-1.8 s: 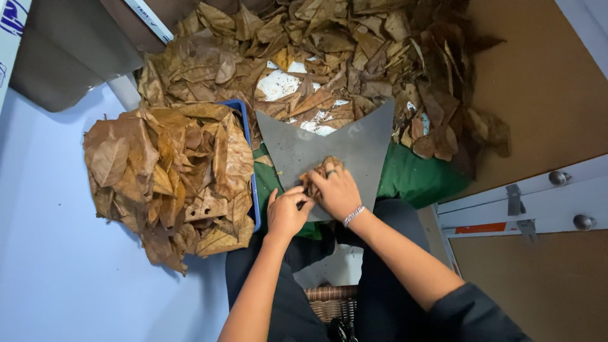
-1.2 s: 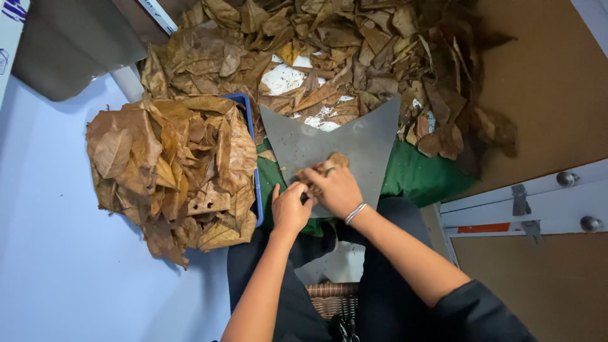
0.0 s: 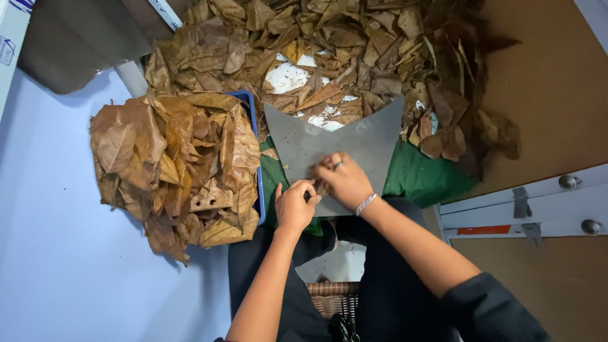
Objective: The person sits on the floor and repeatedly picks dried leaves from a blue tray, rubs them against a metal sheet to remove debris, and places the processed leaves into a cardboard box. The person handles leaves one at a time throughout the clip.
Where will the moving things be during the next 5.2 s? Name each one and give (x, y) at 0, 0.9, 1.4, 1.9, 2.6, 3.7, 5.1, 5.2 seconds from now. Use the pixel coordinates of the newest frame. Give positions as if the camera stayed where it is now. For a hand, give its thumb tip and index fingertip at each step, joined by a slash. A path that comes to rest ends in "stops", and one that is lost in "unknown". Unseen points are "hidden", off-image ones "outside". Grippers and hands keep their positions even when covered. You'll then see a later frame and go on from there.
narrow tan dried leaf: (323, 182) (326, 179) (334, 174) (332, 177) (334, 173) (334, 167) (319, 169) (319, 169)
crumpled orange-brown cloth: (319, 174) (321, 165) (349, 152) (343, 149) (347, 146) (374, 170) (340, 174) (343, 172)
left hand: (318, 198)/(313, 199) (315, 196)/(312, 198) (319, 197)/(311, 198) (320, 197)/(313, 199) (319, 196)/(312, 199) (323, 174)/(317, 178) (309, 184)/(310, 179) (308, 186)/(309, 180)
right hand: (320, 178)/(317, 172) (317, 176)/(312, 164) (346, 158)/(352, 150) (337, 157)/(342, 150) (350, 152)/(348, 145) (374, 168)/(373, 165) (334, 189)/(334, 184) (337, 186)/(334, 180)

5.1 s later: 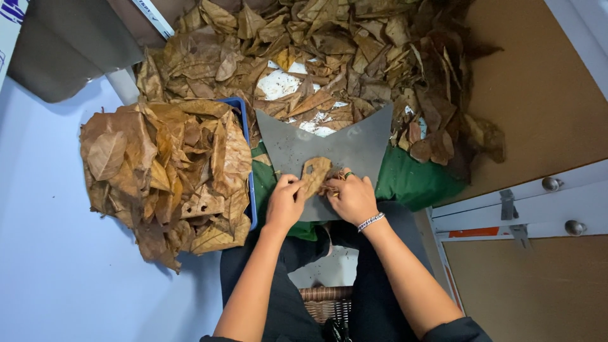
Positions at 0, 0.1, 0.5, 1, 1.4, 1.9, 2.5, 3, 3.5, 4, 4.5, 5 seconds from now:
narrow tan dried leaf: (314, 175) (314, 175) (316, 166) (315, 166) (315, 163) (317, 162) (317, 165) (318, 164) (313, 181) (316, 176) stops
crumpled orange-brown cloth: (335, 180) (338, 178) (318, 183) (312, 183) (304, 179) (304, 178) (303, 186) (307, 182) (315, 167) (332, 155) (325, 150) (326, 154)
left hand: (304, 190)/(305, 185) (304, 192)/(304, 186) (315, 193)/(309, 185) (310, 197)/(305, 187) (313, 197)/(304, 184) (314, 200)/(304, 195) stops
right hand: (329, 195)/(329, 190) (332, 192)/(330, 185) (319, 190)/(314, 177) (318, 193)/(311, 179) (308, 188)/(308, 180) (307, 189)/(305, 181) (309, 198)/(305, 184) (312, 191)/(310, 185) (312, 179)/(310, 170) (329, 168)/(330, 159) (330, 160)/(328, 150) (333, 166)/(329, 155)

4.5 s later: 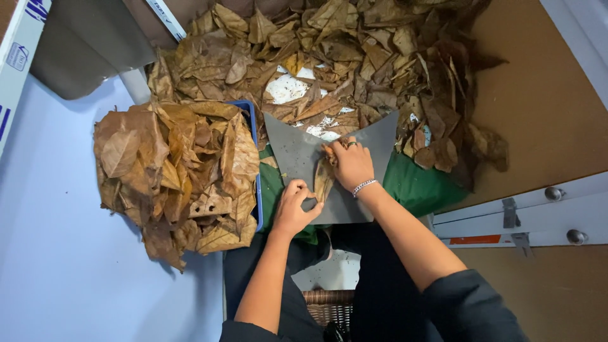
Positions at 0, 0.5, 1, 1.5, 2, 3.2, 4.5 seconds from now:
narrow tan dried leaf: (324, 180) (324, 179) (323, 182) (322, 186) (328, 167) stops
crumpled orange-brown cloth: (333, 152) (334, 156) (328, 159) (323, 170) (319, 187) (313, 186) (320, 188)
right hand: (337, 162)/(336, 152) (340, 168)/(336, 157) (328, 170)/(329, 158) (324, 185)/(323, 170) (326, 199)/(321, 182) (319, 193)/(317, 179) (325, 200)/(320, 183)

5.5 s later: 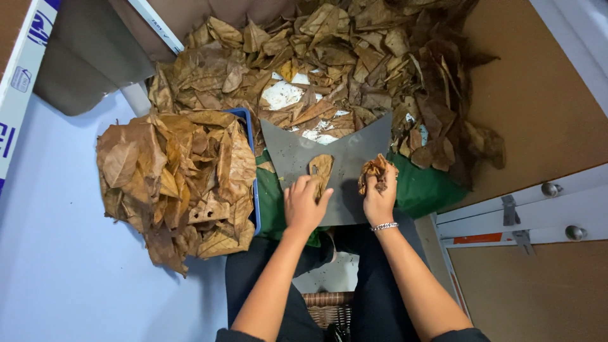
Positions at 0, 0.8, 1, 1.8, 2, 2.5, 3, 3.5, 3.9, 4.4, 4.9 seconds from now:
narrow tan dried leaf: (320, 172) (317, 165) (308, 163) (118, 164) (138, 175) (127, 176) stops
crumpled orange-brown cloth: (374, 173) (374, 173) (376, 172) (372, 173) (373, 175) (381, 174) (381, 135) (381, 120) (383, 119) (379, 133) (332, 206)
small brown dried leaf: hidden hidden hidden hidden hidden hidden hidden (392, 96) (388, 98) (392, 89) (333, 165)
left hand: (332, 189)/(319, 185) (313, 181)/(310, 175) (312, 180)/(307, 180) (99, 176)/(62, 168) (105, 163)/(93, 179) (325, 192)/(311, 179) (328, 212)/(324, 191) (328, 213)/(324, 193) (327, 213)/(324, 193) (327, 212)/(322, 188) (311, 207)/(315, 197)
right hand: (371, 174)/(375, 161) (372, 174)/(376, 162) (371, 173)/(373, 162) (370, 175)/(372, 160) (371, 175)/(373, 160) (378, 177)/(382, 165) (380, 126)/(389, 116) (382, 111)/(387, 122) (384, 102)/(391, 101) (385, 107)/(378, 114) (348, 186)/(352, 187)

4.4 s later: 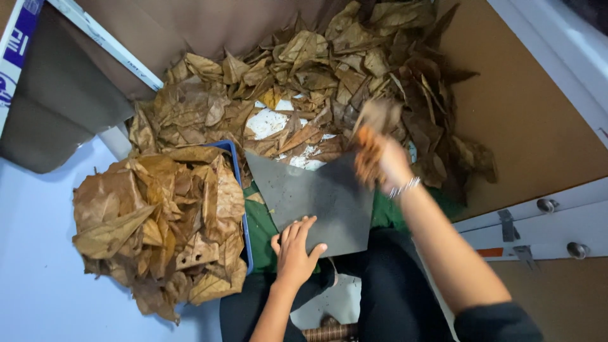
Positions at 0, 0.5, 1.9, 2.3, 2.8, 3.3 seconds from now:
crumpled orange-brown cloth: (369, 160) (328, 238) (295, 202) (319, 201) (301, 172) (320, 193)
small brown dried leaf: (377, 116) (326, 194) (329, 188) (325, 191) (325, 201) (321, 208)
left hand: (323, 244)/(316, 219) (306, 242)/(310, 229) (291, 204)/(275, 197) (315, 207)/(305, 195) (296, 175)/(291, 166) (306, 199)/(310, 185)
right hand: (373, 134)/(366, 141) (342, 215)/(347, 215) (346, 196)/(344, 183) (335, 207)/(332, 200) (331, 215)/(348, 195) (329, 216)/(332, 224)

